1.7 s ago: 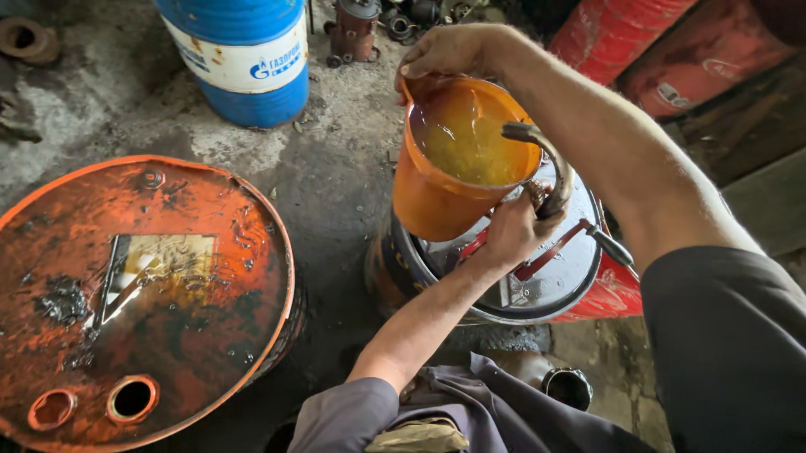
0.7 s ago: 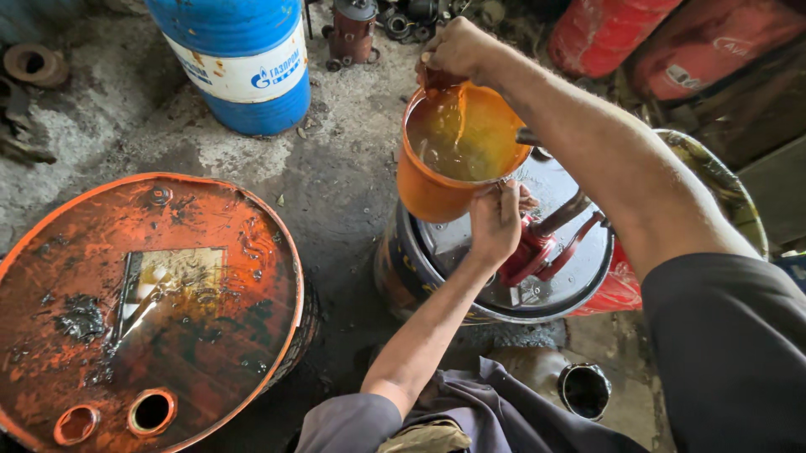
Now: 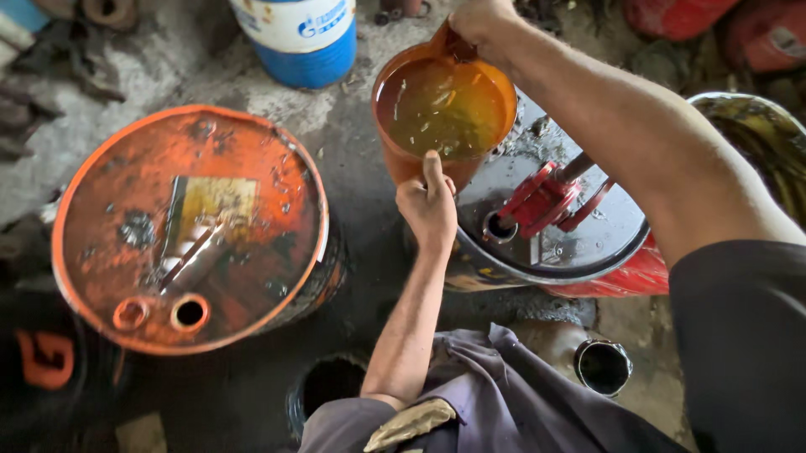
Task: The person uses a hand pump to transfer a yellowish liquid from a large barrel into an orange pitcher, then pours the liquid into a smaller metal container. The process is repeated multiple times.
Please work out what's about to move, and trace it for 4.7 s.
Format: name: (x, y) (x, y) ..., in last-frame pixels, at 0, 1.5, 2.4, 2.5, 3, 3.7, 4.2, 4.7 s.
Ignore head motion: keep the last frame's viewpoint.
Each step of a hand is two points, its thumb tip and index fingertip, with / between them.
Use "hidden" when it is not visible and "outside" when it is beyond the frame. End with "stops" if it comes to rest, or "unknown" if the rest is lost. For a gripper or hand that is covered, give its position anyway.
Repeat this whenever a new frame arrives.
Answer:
orange plastic pitcher: (443, 116) (542, 411) (581, 433) (576, 428) (569, 411) (572, 404) stops
left hand: (432, 155)/(449, 191) (498, 450)/outside outside outside (547, 438)/(548, 435) (549, 429)/(552, 429) (550, 428)/(553, 436) (551, 428)/(552, 437)
right hand: (442, 24)/(435, 37) (638, 366)/(623, 365) (606, 380)/(607, 376) stops

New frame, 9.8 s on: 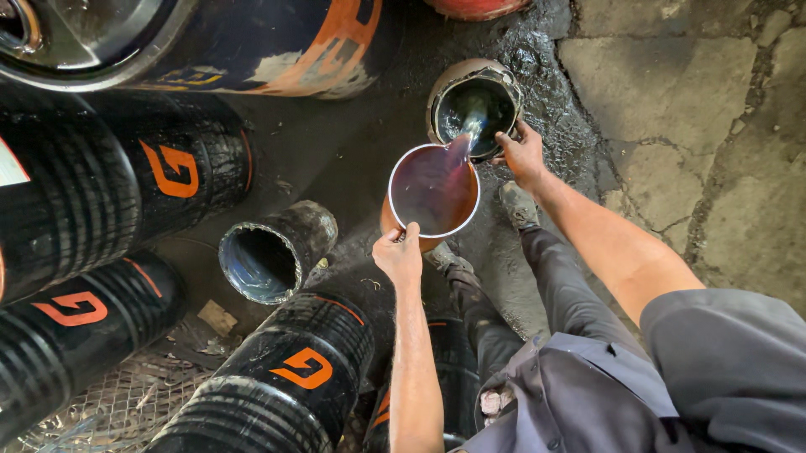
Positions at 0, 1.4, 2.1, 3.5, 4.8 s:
left hand: (411, 224)/(408, 240) (417, 216)/(412, 235) (417, 222)/(411, 233) (416, 223)/(410, 228) (419, 218)/(413, 225)

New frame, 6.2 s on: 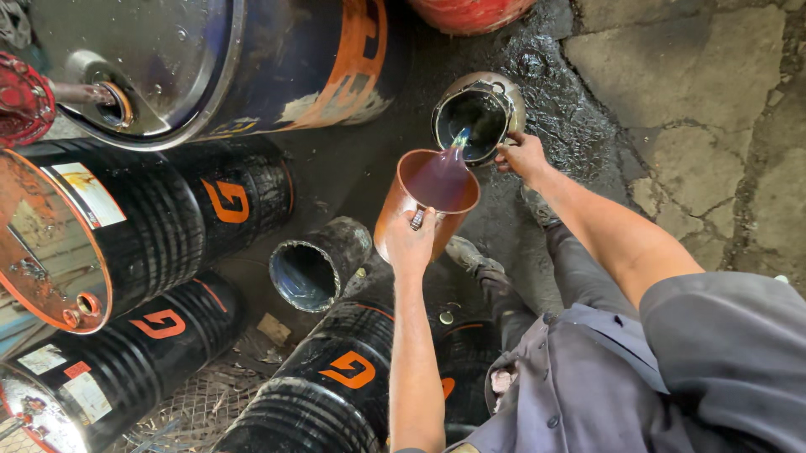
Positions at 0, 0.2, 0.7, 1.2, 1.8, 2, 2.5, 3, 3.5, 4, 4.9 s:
orange plastic pitcher: (428, 199) (427, 199) (428, 198) (427, 199) (426, 193) (427, 193) (426, 191) (423, 189) (424, 185) (417, 186) (422, 172)
left hand: (431, 209)/(424, 220) (432, 207)/(423, 219) (436, 207)/(426, 220) (436, 204)/(427, 216) (446, 196)/(433, 206) (451, 195)/(440, 201) (459, 193)/(447, 199) (462, 189)/(447, 199) (466, 186)/(451, 194) (463, 186)/(448, 196) (483, 179)/(466, 187)
right hand: (495, 142)/(497, 129) (495, 143)/(499, 129) (495, 143)/(503, 127) (496, 145)/(504, 129) (498, 145)/(500, 132) (500, 148)/(504, 134) (501, 147)/(505, 133) (498, 146)/(504, 133) (497, 138)/(501, 134) (499, 123)/(505, 100) (500, 138)/(522, 117)

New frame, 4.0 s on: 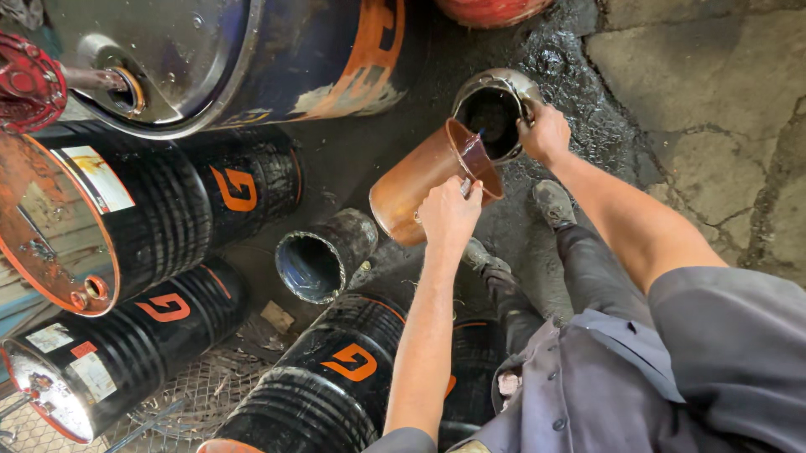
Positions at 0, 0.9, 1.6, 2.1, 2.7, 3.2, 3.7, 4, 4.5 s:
orange plastic pitcher: (432, 181) (438, 166) (441, 157) (433, 184) (336, 247) (167, 339) (8, 307) outside outside
left hand: (479, 183)/(463, 192) (501, 177)/(482, 185) (511, 176)/(491, 183) (478, 185)/(464, 187) (319, 258)/(338, 263) (151, 326)/(165, 330) outside/(5, 316) outside outside
right hand: (517, 120)/(526, 96) (518, 135)/(541, 115) (663, 187)/(687, 186) (713, 221)/(720, 226) (642, 182)/(655, 182) (482, 147)/(488, 126) (123, 176)/(77, 129) outside outside

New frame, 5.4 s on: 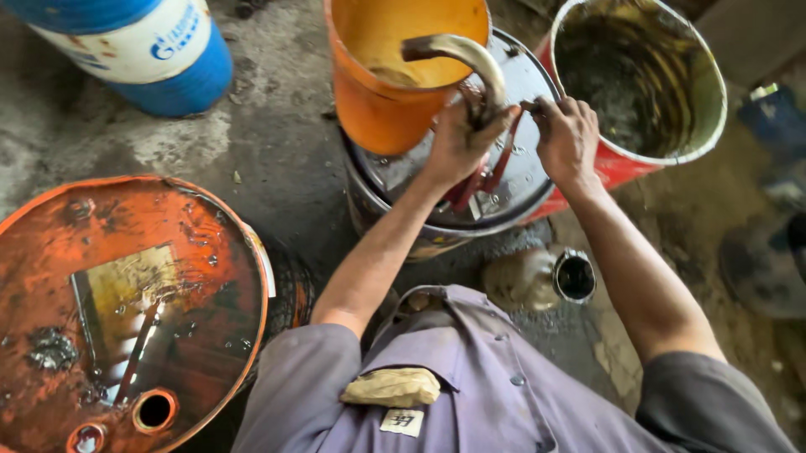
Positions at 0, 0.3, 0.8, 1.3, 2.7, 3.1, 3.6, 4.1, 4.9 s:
orange plastic pitcher: (403, 65) (393, 70) (377, 83) (383, 82) (423, 63) (432, 60) (438, 66) (433, 63) (437, 74)
red pump crank with black handle: (520, 111) (494, 174) (454, 235) (491, 188) (546, 108) (543, 119) (538, 133) (551, 121) (566, 108)
left hand: (511, 113)/(497, 127) (501, 118)/(489, 132) (497, 117)/(495, 125) (502, 116)/(493, 112) (538, 71)/(519, 65) (547, 68)/(527, 54) (545, 68)/(519, 54) (550, 68)/(529, 52) (542, 72)/(520, 56)
right hand: (535, 117)/(536, 103) (506, 175)/(505, 168) (453, 262)/(451, 249) (507, 200)/(499, 176) (566, 113)/(576, 105) (483, 246)/(481, 240) (562, 137)/(579, 141) (506, 211)/(509, 202) (569, 124)/(577, 117)

